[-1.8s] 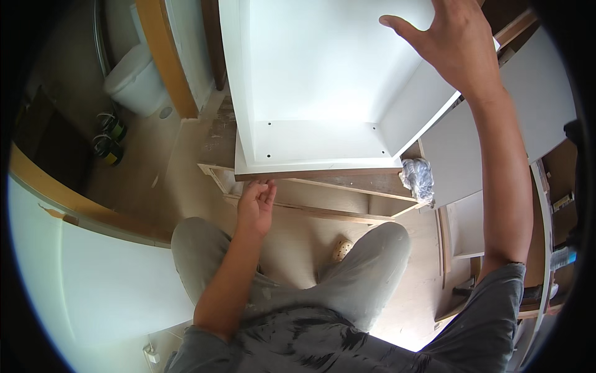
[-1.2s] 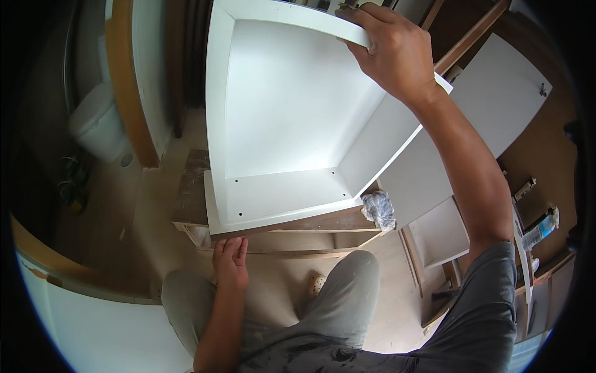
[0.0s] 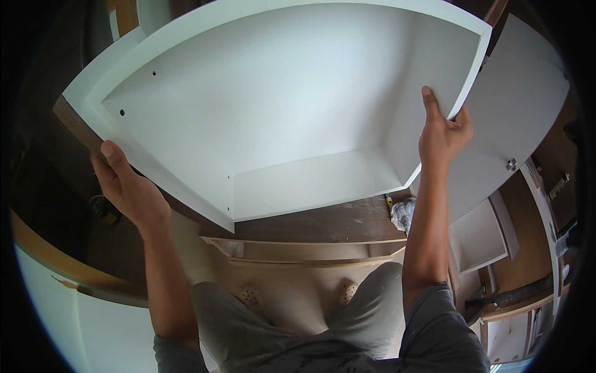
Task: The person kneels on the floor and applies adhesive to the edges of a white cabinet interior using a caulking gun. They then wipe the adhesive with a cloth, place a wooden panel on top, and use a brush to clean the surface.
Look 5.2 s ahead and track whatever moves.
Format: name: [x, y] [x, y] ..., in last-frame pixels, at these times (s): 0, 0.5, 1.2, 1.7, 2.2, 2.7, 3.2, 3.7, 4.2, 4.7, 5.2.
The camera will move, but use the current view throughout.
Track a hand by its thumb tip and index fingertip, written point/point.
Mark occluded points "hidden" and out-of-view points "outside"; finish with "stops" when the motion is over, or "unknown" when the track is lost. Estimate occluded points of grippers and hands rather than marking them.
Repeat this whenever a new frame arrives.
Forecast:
white open cabinet box: [279, 112] [288, 122] [298, 140] stops
crumpled grey-white cloth: [402, 214] [402, 214] [402, 214] [402, 214] [407, 215] [419, 212] [299, 267] [275, 254] [290, 266] [279, 259] [291, 266]
left hand: [101, 146]/[117, 135] [125, 126]/[137, 123] [152, 116]/[161, 118] [159, 221]/[168, 239] [224, 252]/[255, 257] [286, 253]/[336, 246] [271, 265]/[292, 250] [259, 262]/[276, 246] [280, 266]/[287, 257] [258, 266]/[274, 250] [277, 264]/[289, 253]
right hand: [427, 89]/[436, 93] [409, 119]/[416, 123] [407, 147]/[414, 152] [441, 267]/[446, 263] [413, 229]/[424, 214] [434, 219]/[432, 208] [334, 285]/[318, 281] [318, 282]/[312, 265] [303, 299]/[297, 288] [311, 290]/[294, 279] [307, 293]/[302, 291]

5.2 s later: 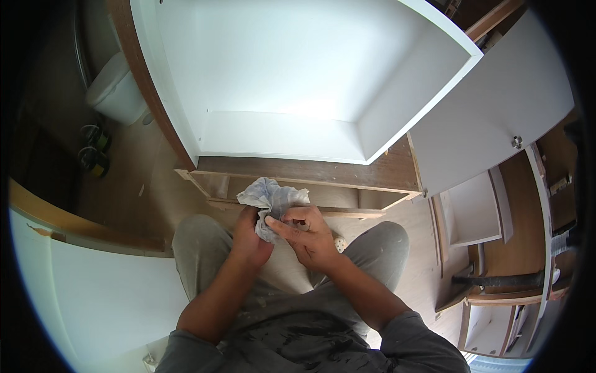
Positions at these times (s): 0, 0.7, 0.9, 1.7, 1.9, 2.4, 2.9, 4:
crumpled grey-white cloth: [271, 204] [281, 204] [289, 213] [280, 204] [288, 211] [271, 196] [266, 205] [442, 182]
left hand: [256, 200]/[270, 189] [283, 227]/[284, 205] [291, 233]/[284, 208] [269, 212]/[283, 201] [281, 224]/[293, 209] [255, 204]/[274, 187] [266, 206]/[262, 192] [263, 206]/[258, 221]
right hand: [285, 235]/[279, 232] [312, 217]/[309, 215] [299, 221]/[295, 217] [326, 216]/[320, 225] [316, 220]/[312, 218] [297, 223]/[295, 198] [283, 225]/[277, 200] [446, 182]/[452, 176]

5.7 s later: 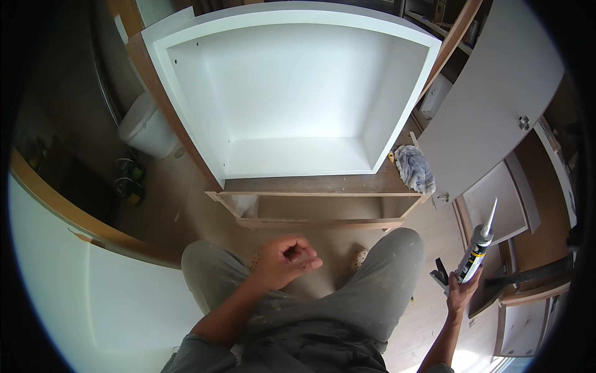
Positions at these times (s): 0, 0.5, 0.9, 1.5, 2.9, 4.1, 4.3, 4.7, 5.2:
caulking gun with cartridge: [470, 259] [221, 242] [243, 229] [242, 243] [277, 196] [280, 193] [265, 195] [288, 230] [297, 231]
left hand: [319, 267]/[314, 252] [194, 226]/[202, 211] [166, 206]/[195, 196] [184, 238]/[185, 215] [222, 178]/[239, 159] [250, 174]/[239, 159] [274, 181]/[256, 171] [312, 230]/[296, 218] [311, 235]/[298, 222]
right hand: [450, 279]/[465, 269] [298, 318]/[279, 291] [304, 266]/[308, 213] [292, 279]/[279, 268] [329, 250]/[328, 260] [326, 239]/[319, 248] [323, 255]/[325, 250] [278, 218]/[281, 184] [296, 206]/[299, 195]

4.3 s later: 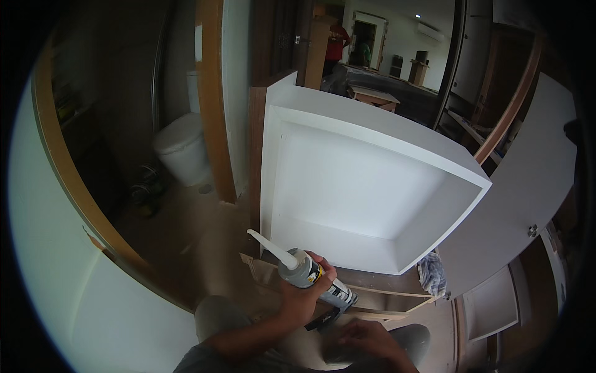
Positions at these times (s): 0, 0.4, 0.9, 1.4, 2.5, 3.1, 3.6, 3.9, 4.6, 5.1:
caulking gun with cartridge: [321, 284] [322, 312] [325, 313] [309, 298] [265, 282] stops
left hand: [333, 274]/[319, 261] [343, 316]/[331, 304] [338, 319]/[328, 306] [322, 301]/[311, 291] [272, 266]/[254, 250] [274, 265]/[264, 258] stops
right hand: [342, 337]/[343, 332] [337, 309]/[350, 284] [344, 298]/[349, 289] [367, 269]/[373, 252] [382, 249]/[389, 247] [362, 245]/[376, 244] [385, 254]/[392, 250] [383, 250]/[388, 248] [374, 252]/[392, 244] [377, 251]/[386, 244]

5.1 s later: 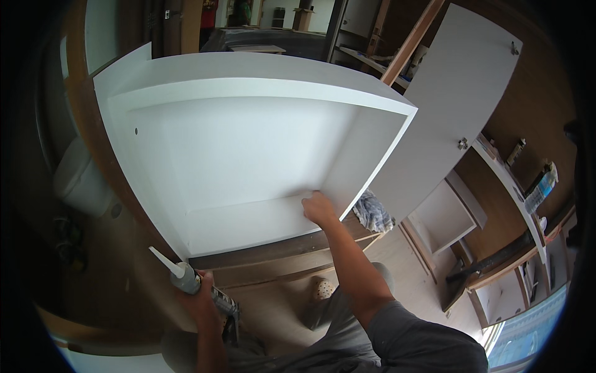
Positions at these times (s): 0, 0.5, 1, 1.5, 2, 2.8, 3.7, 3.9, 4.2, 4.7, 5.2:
caulking gun with cartridge: [208, 291] [209, 295] [205, 294] [204, 294] [211, 293] [220, 296] [249, 351] [257, 359] [234, 354] [240, 365] [241, 367]
left hand: [208, 276]/[192, 270] [203, 276]/[188, 270] [197, 277]/[178, 267] [194, 277]/[176, 266] [201, 274]/[186, 266] [221, 280]/[189, 255] outside/[133, 340] [148, 359]/[151, 326] [134, 355]/[131, 324] [152, 371]/[150, 340] outside/[137, 343]
right hand: [303, 207]/[309, 197] [299, 205]/[315, 195] [295, 201]/[313, 194] [273, 210]/[292, 198] [288, 222]/[276, 208] [369, 219]/[373, 218] outside/[295, 361] outside outside outside outside

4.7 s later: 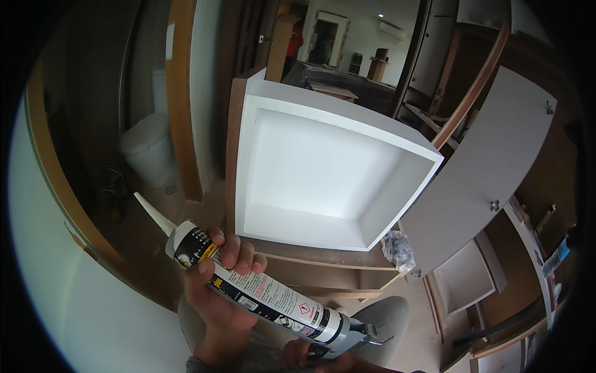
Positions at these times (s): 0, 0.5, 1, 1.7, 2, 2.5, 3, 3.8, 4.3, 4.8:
caulking gun with cartridge: [265, 295] [258, 309] [300, 288] [298, 284] [304, 283] [303, 264] [313, 271] [229, 250] [237, 257] [238, 257]
left hand: [203, 260]/[217, 240] [187, 261]/[203, 239] [281, 267]/[277, 241] [280, 264]/[271, 240] [288, 262]/[275, 239] [327, 264]/[313, 253] [331, 271]/[317, 258] [228, 232]/[208, 216] [244, 243]/[228, 233] [245, 244]/[229, 233]
right hand: outside/[299, 357] [281, 372]/[276, 359] [327, 348]/[320, 351] [326, 338]/[322, 349] [328, 336]/[318, 340] [341, 304]/[344, 282] [342, 254]/[350, 236] [340, 231]/[343, 223] [336, 227]/[343, 221] [314, 221]/[331, 222]

